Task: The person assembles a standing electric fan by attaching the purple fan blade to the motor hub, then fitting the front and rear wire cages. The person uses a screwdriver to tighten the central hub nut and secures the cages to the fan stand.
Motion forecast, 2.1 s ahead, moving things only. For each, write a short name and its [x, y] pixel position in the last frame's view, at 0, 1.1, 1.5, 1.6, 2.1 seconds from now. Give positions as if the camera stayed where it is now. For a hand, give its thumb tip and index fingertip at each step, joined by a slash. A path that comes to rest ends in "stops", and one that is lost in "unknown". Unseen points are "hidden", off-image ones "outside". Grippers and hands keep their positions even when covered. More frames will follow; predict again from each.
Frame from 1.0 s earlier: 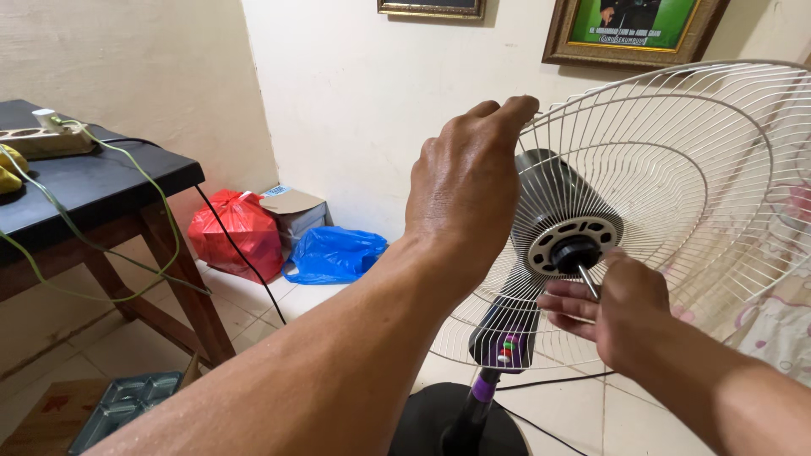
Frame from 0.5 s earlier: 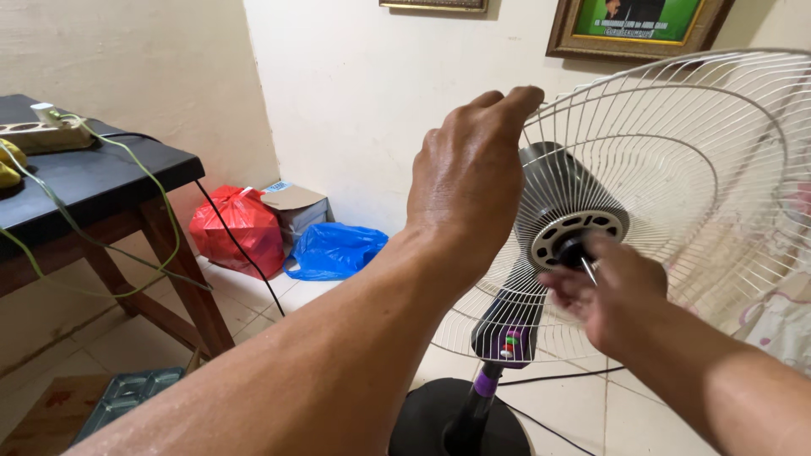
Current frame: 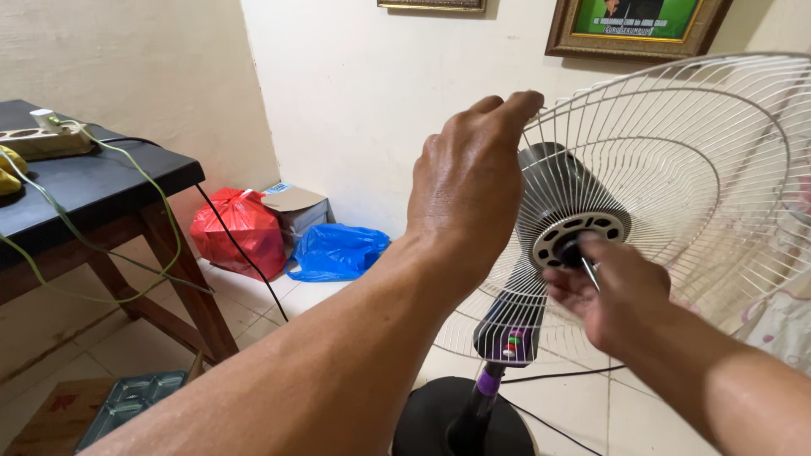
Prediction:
white wire rear fan cage: [615, 215] [602, 226] [590, 230] [587, 234] [573, 278]
black plastic hub nut: [575, 250] [577, 256] [568, 262] [564, 266] [566, 309]
left hand: [488, 147]/[530, 100] [434, 233]/[436, 214] [407, 243]/[421, 235] [406, 246]/[420, 239] [392, 296]/[415, 284]
right hand: [599, 248]/[588, 259] [599, 257]/[578, 269] [589, 251]/[576, 264] [589, 261]/[572, 271] [587, 316]/[558, 316]

